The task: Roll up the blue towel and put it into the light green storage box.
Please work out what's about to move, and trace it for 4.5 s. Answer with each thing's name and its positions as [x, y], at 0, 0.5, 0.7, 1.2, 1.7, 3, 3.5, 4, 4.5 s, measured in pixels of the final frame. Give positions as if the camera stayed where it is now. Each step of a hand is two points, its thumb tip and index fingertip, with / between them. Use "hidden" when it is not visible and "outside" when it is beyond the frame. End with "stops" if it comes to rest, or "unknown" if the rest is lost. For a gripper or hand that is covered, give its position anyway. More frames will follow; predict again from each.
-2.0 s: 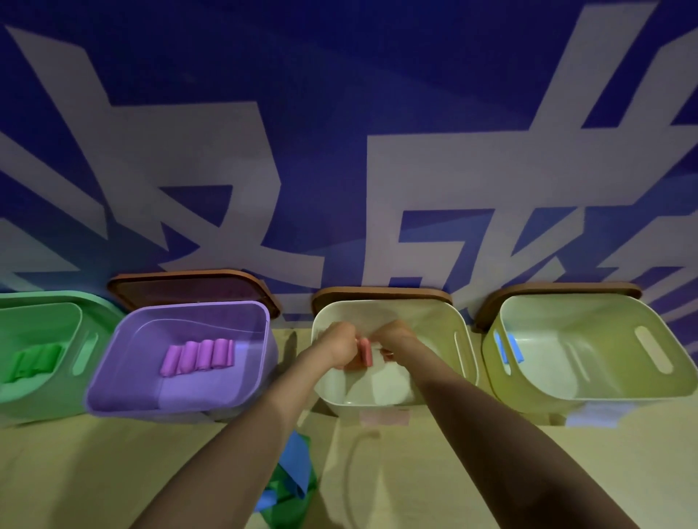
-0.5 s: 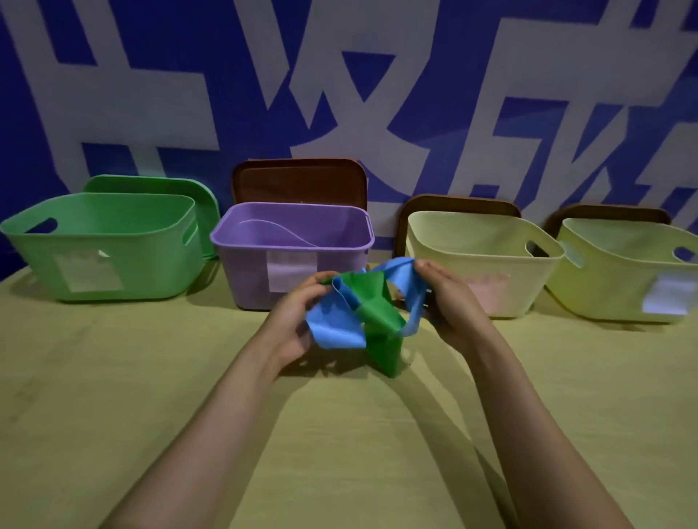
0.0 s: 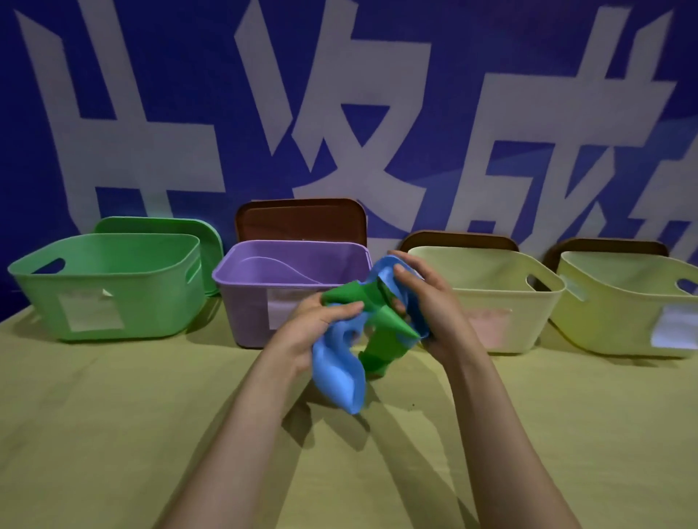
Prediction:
blue towel: [344, 354] [347, 339] [350, 349] [336, 335] [341, 319] [340, 343] [360, 328] [362, 324] [351, 347]
green towel: [382, 325] [381, 312] [366, 285] [377, 329] [394, 312] [412, 401] stops
left hand: [366, 310]/[366, 299] [348, 285]/[370, 276] [363, 310]/[374, 282] [363, 303]/[339, 294] [313, 287]/[311, 294] [316, 249]/[331, 249] [357, 304]/[347, 286] [351, 265]/[349, 258] [366, 261]/[364, 263]
right hand: [395, 265]/[385, 258] [390, 279]/[384, 282] [374, 275]/[368, 269] [383, 276]/[385, 294] [424, 259]/[412, 265] [362, 380]/[349, 351] [403, 283]/[394, 277] [383, 323]/[370, 305] [366, 277]/[370, 282]

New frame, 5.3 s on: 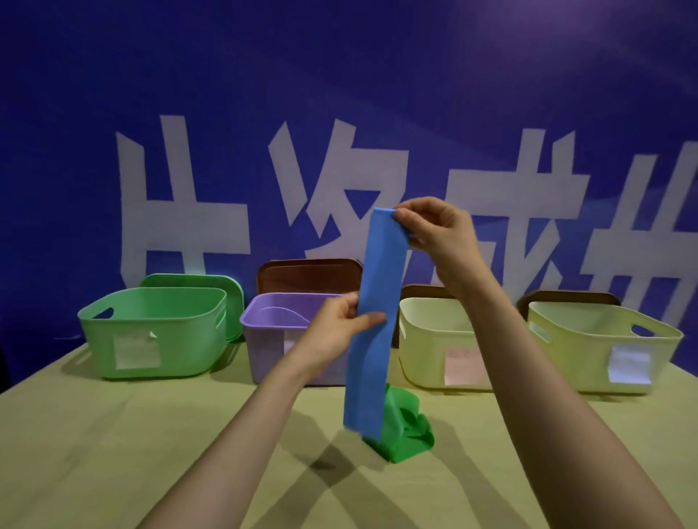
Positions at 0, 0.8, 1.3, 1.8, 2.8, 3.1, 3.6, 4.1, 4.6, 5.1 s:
blue towel: [375, 322] [383, 367] [365, 464] [369, 413] [372, 396] [371, 396] [370, 391] [373, 389] [366, 389] [382, 386]
left hand: [382, 316]/[386, 302] [379, 326]/[390, 316] [365, 355]/[366, 353] [372, 327]/[376, 320] [372, 318]/[377, 311] [370, 322]/[371, 306] [376, 314]/[378, 312] [376, 313]/[383, 319] [375, 317]/[379, 309] [378, 320]/[386, 314]
right hand: [397, 214]/[394, 212] [397, 246]/[391, 248] [368, 350]/[365, 348] [379, 321]/[371, 316] [383, 317]/[377, 312] [379, 323]/[379, 314] [384, 320]/[386, 309] [382, 319]/[381, 308] [381, 310]/[377, 313] [384, 315]/[382, 309]

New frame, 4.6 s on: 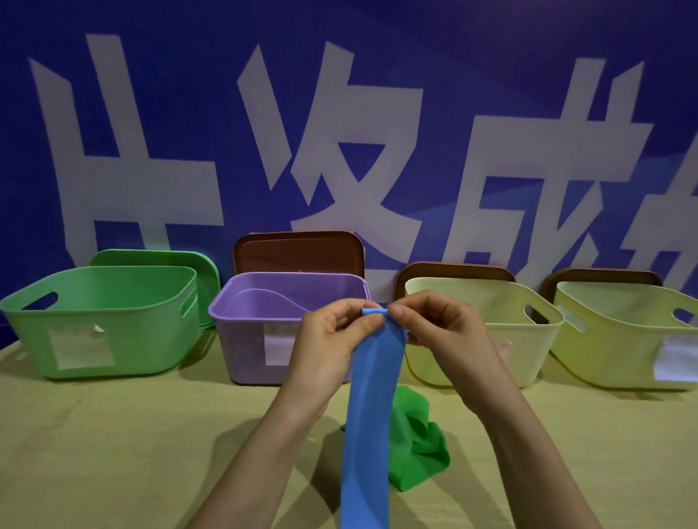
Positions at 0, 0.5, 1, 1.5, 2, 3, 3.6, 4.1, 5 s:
blue towel: [369, 417] [391, 415] [384, 414] [379, 417] [378, 412] [382, 403] [379, 389] [377, 391] [380, 376]
left hand: [381, 315]/[386, 305] [384, 320]/[395, 311] [377, 310]/[390, 304] [379, 322]/[387, 303] [392, 331]/[395, 323] [379, 313]/[389, 303] [385, 326]/[387, 314] [386, 331]/[386, 312] [382, 323]/[381, 310]
right hand: [390, 308]/[384, 310] [394, 318]/[391, 306] [385, 321]/[389, 308] [394, 317]/[387, 315] [400, 310]/[396, 302] [390, 308]/[383, 317] [399, 307]/[387, 301] [393, 326]/[390, 304] [392, 315]/[383, 312]

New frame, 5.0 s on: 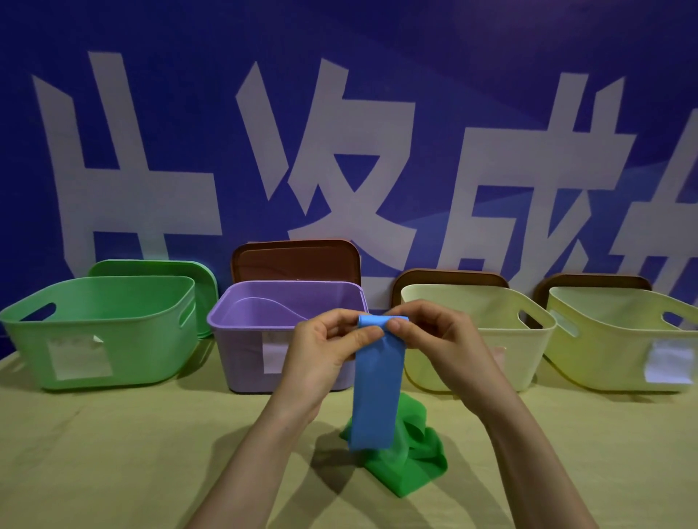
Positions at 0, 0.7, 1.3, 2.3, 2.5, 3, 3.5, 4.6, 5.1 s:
blue towel: [377, 382] [385, 381] [382, 376] [384, 377] [380, 367] [379, 356] stops
left hand: [378, 330]/[377, 317] [385, 336]/[387, 318] [378, 322]/[385, 312] [382, 331]/[389, 321] [377, 320]/[389, 321] [378, 325]/[385, 312] [375, 314]/[387, 316] [386, 341]/[388, 332] [372, 314]/[387, 319]
right hand: [388, 322]/[379, 319] [388, 336]/[389, 315] [389, 320]/[383, 319] [387, 339]/[391, 316] [385, 341]/[388, 319] [386, 319]/[384, 316] [387, 338]/[385, 312] [386, 326]/[388, 310] [385, 342]/[387, 310]

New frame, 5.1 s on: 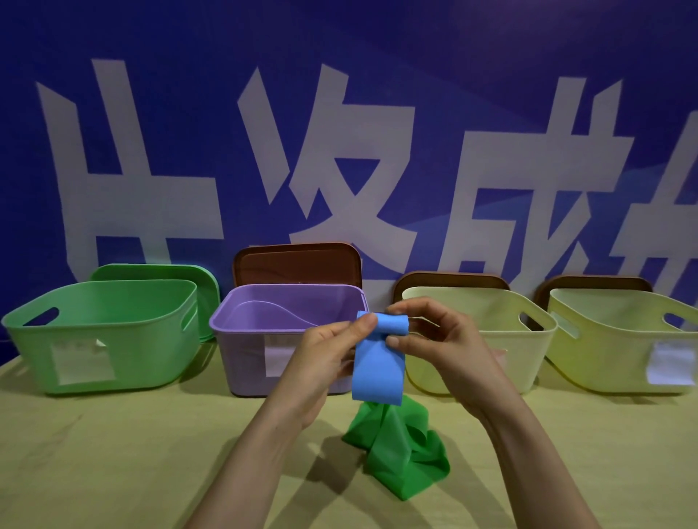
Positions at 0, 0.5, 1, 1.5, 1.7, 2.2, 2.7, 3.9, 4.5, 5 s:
blue towel: [380, 353] [389, 344] [386, 337] [380, 334] [379, 334] [383, 321] [378, 325] [479, 254] [645, 255] [594, 338]
left hand: [374, 317]/[388, 322] [381, 324]/[392, 317] [382, 336]/[384, 321] [370, 324]/[379, 314] [370, 325]/[378, 312] [373, 320]/[380, 309] [369, 322]/[375, 309] [473, 282]/[464, 260] [634, 281]/[624, 272] [564, 330]/[581, 325]
right hand: [386, 345]/[388, 313] [391, 317]/[383, 319] [385, 338]/[387, 315] [388, 320]/[379, 325] [386, 320]/[378, 320] [391, 318]/[384, 305] [387, 321]/[385, 309] [480, 266]/[497, 246] [637, 260]/[645, 251] [584, 335]/[594, 329]

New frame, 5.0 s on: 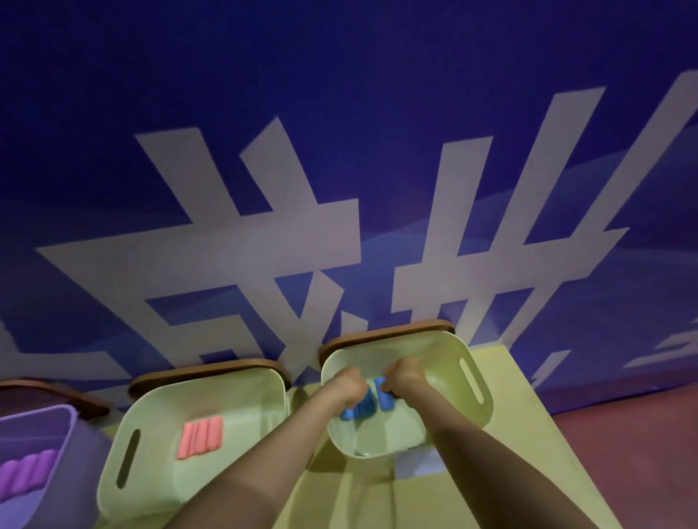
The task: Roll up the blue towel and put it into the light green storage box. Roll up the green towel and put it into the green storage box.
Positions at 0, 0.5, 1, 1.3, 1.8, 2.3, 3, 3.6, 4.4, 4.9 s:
left hand: [348, 396]/[359, 397] [360, 384]/[364, 391] [355, 382]/[366, 381] [279, 392]/[287, 372] outside outside outside outside outside outside
right hand: [382, 383]/[387, 383] [375, 385]/[389, 378] [378, 370]/[386, 374] [322, 353]/[328, 345] outside outside outside outside outside outside

